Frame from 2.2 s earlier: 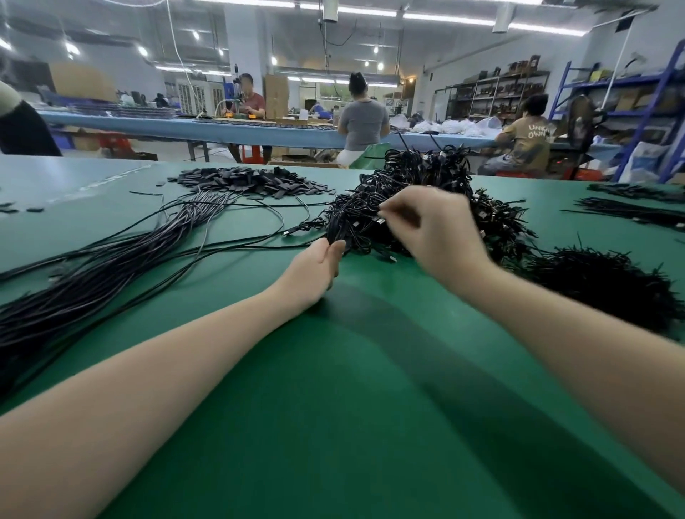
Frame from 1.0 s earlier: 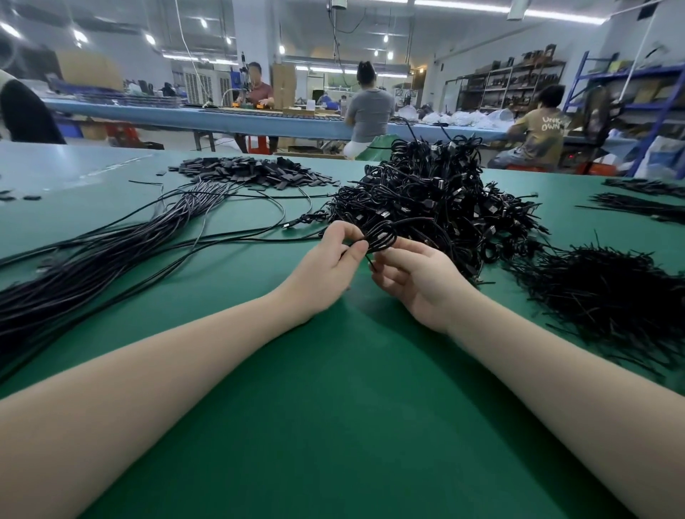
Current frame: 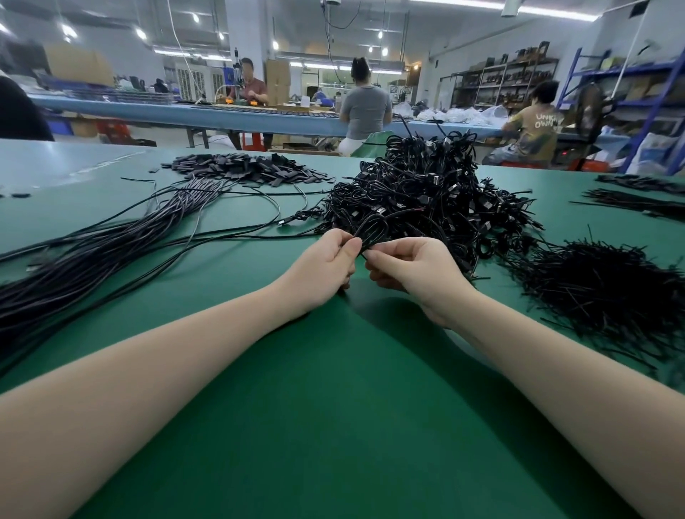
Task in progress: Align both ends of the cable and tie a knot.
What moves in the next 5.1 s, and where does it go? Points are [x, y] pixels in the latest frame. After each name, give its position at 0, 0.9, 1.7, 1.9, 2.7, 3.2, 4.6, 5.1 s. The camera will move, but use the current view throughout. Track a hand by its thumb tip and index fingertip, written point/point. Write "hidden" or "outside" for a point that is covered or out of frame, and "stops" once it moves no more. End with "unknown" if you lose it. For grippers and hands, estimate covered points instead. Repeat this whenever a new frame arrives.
black USB cable: [364, 238] [365, 242] [374, 253] [374, 241] [366, 242] [365, 254] hidden hidden
black twist tie: [363, 251] [366, 236] [378, 241] [380, 242] [372, 238] [373, 237] hidden hidden
left hand: [358, 238]/[360, 250] [349, 230]/[369, 252] [357, 263]/[376, 240] [372, 254]/[371, 241] [370, 243]/[371, 247] [362, 255]/[379, 236] [245, 230]/[260, 217] unknown
right hand: [366, 254]/[367, 256] [378, 249]/[376, 251] [395, 244]/[386, 240] [391, 242]/[386, 240] [391, 243]/[384, 238] [392, 242]/[387, 236] [350, 274]/[352, 269] [353, 275]/[352, 271]

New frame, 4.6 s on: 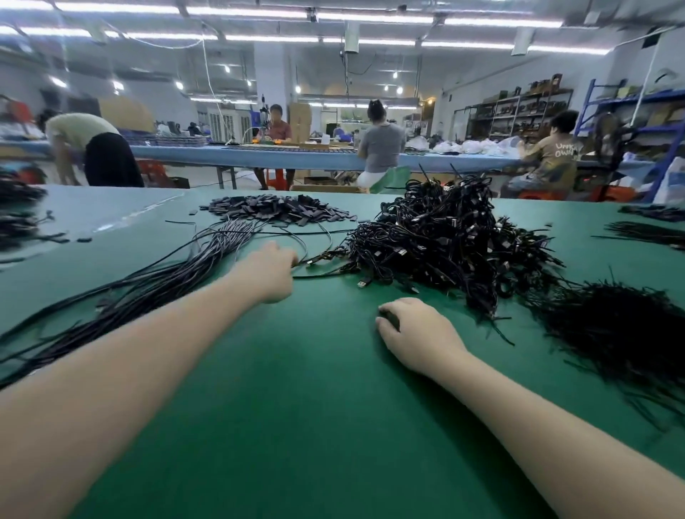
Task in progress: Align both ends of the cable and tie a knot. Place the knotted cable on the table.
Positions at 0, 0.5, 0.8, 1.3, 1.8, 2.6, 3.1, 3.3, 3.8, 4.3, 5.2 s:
black USB cable: hidden hidden hidden [394, 298] [371, 258] [341, 232] [359, 228] [339, 210] [363, 238] [388, 280] [409, 284]
right hand: [376, 314]/[377, 309] [379, 315]/[377, 310] [379, 315]/[376, 310] [412, 266]/[404, 256] [408, 270]/[400, 291] [358, 303]/[345, 315] [377, 260]/[362, 270] [380, 291]/[381, 313] [374, 274]/[363, 294] [396, 273]/[388, 279] [407, 290]/[417, 312]

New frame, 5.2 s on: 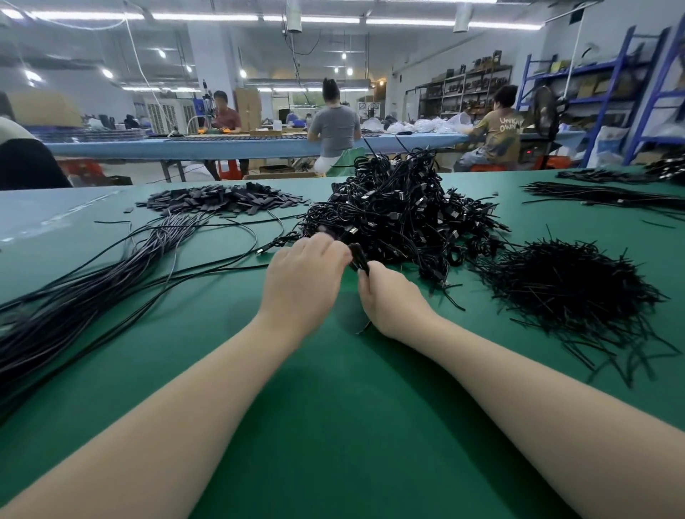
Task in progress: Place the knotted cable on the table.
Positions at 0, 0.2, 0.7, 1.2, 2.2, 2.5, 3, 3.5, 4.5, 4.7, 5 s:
black USB cable: [359, 260] [358, 268] [348, 274] [328, 255] [325, 256] [324, 256] [346, 277] [395, 284] [339, 255] [345, 256] [328, 266]
black twist tie: hidden hidden hidden hidden hidden [482, 210] [342, 263] [384, 275] [336, 268] [344, 266] [342, 265]
left hand: [340, 257]/[339, 256] [320, 272]/[348, 251] [314, 281]/[322, 282] [323, 265]/[311, 285] [319, 267]/[308, 288] [323, 266]/[308, 289] [350, 281]/[335, 295] [386, 292]/[366, 302] [328, 257]/[332, 271] [337, 259]/[342, 277] [336, 259]/[336, 273]
right hand: [358, 267]/[369, 288] [351, 270]/[360, 289] [361, 269]/[368, 280] [450, 203]/[476, 193] [540, 249]/[563, 255] [481, 207]/[492, 215] [348, 259]/[348, 262] [374, 267]/[388, 277] [338, 269]/[336, 271] [349, 269]/[346, 270] [358, 269]/[356, 269]

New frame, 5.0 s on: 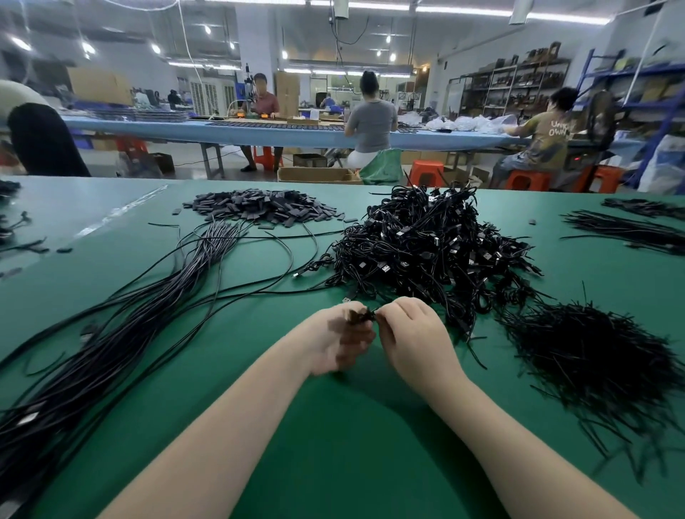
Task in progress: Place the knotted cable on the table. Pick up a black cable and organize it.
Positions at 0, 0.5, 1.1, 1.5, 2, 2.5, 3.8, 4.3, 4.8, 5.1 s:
black USB cable: [361, 316] [368, 320] [367, 318] [373, 301] [368, 316] [373, 307] hidden hidden hidden hidden
black USB cable: hidden hidden hidden hidden hidden hidden hidden [75, 318] [159, 188] [347, 300]
black twist tie: [374, 315] [377, 307] [380, 301] [384, 299] [374, 306] [383, 304] hidden hidden hidden hidden
left hand: [369, 309]/[368, 328] [364, 302]/[390, 299] [379, 295]/[375, 296] [368, 302]/[382, 291] [366, 289]/[350, 278] [379, 309]/[385, 301] unknown
right hand: [388, 320]/[386, 321] [384, 311]/[377, 309] [391, 305]/[389, 307] [397, 308]/[392, 302] [391, 309]/[384, 306] [392, 308]/[388, 306] [365, 332]/[365, 315] [366, 332]/[364, 318] [365, 322]/[365, 293] [344, 247]/[343, 219]

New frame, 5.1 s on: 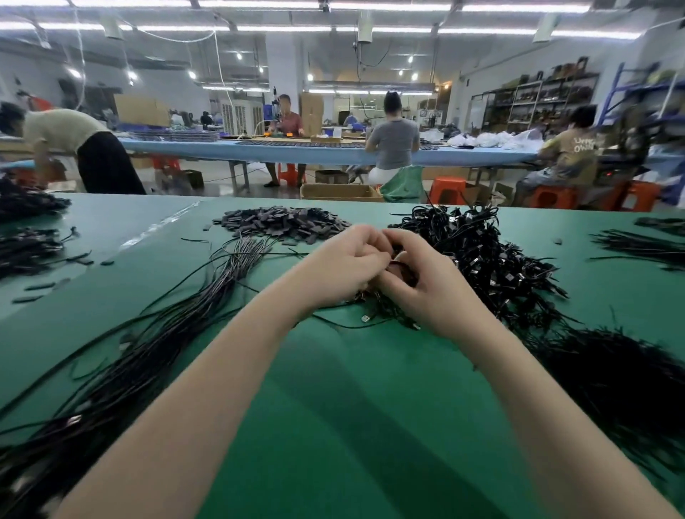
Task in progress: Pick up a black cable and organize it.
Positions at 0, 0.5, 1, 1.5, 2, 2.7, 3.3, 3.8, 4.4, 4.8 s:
black USB cable: [369, 321] [425, 361] [377, 287] [326, 284] [335, 253] [363, 272] [380, 284] [392, 291] [432, 412] [372, 246]
left hand: [387, 258]/[391, 256] [348, 218]/[365, 227] [396, 273]/[392, 317] [358, 248]/[360, 301] [341, 213]/[351, 256] [368, 230]/[375, 243] [392, 245]/[409, 258] [375, 271]/[370, 271] [394, 403]/[397, 411] [373, 261]/[375, 279]
right hand: [367, 270]/[367, 242] [395, 270]/[384, 294] [406, 261]/[419, 296] [390, 283]/[414, 314] [386, 307]/[397, 335] [386, 274]/[371, 283] [380, 271]/[370, 292] [397, 304]/[411, 327] [421, 422]/[439, 443] [586, 330]/[616, 340]

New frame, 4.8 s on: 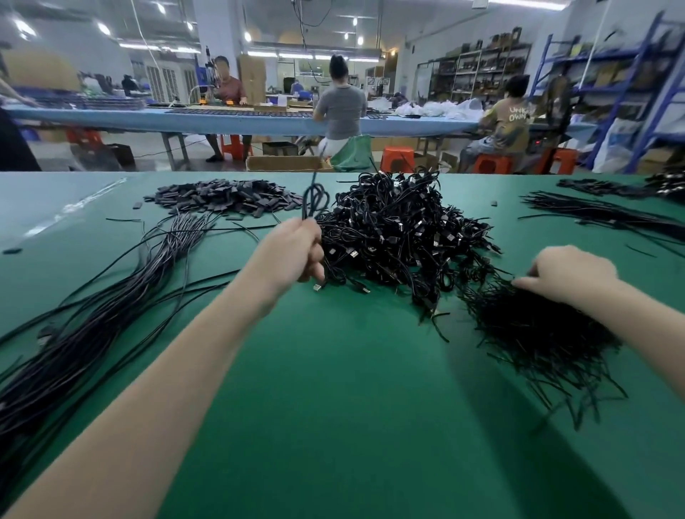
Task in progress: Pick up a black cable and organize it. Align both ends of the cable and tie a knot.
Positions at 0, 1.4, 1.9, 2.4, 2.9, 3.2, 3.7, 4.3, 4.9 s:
black USB cable: [312, 209] [354, 238] [376, 270] [343, 229] [338, 233] [336, 230] [332, 250] [325, 243] [324, 243]
black twist tie: hidden [366, 237] [367, 251] [346, 244] [334, 247] [333, 249] [342, 254] [334, 246] [339, 244]
left hand: [314, 224]/[317, 242] [356, 248]/[340, 269] [371, 275]/[347, 283] [337, 237]/[339, 254] [330, 234]/[334, 239] [330, 231]/[334, 235] [337, 245]/[330, 267] [332, 247]/[353, 230] [338, 246]/[352, 237]
right hand: [512, 278]/[536, 284] [373, 232]/[372, 236] [366, 242]/[372, 249] [348, 238]/[351, 247] [331, 247]/[329, 259] [336, 250]/[333, 252] [348, 250]/[346, 255] [335, 250]/[333, 253] [334, 251]/[333, 251]

